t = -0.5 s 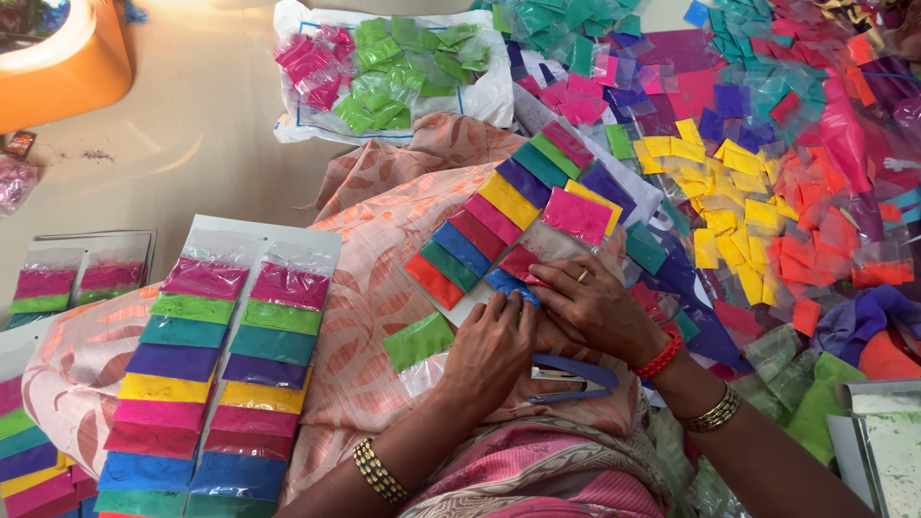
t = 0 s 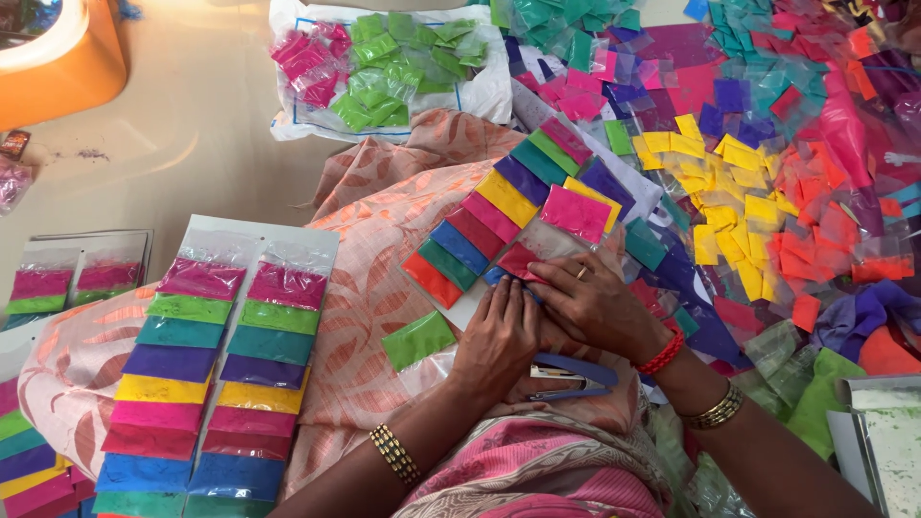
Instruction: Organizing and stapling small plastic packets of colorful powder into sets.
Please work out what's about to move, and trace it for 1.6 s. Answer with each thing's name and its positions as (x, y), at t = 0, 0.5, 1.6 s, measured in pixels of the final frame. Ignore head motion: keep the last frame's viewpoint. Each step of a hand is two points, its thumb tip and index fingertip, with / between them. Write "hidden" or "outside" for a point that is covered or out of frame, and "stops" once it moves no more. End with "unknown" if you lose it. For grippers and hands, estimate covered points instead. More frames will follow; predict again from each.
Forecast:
dark red powder packet: (524, 262) (556, 233) (560, 234)
blue stapler: (574, 376) (574, 376) (609, 354)
right hand: (547, 308)/(531, 280) (578, 270)/(574, 242) (610, 359)/(579, 322)

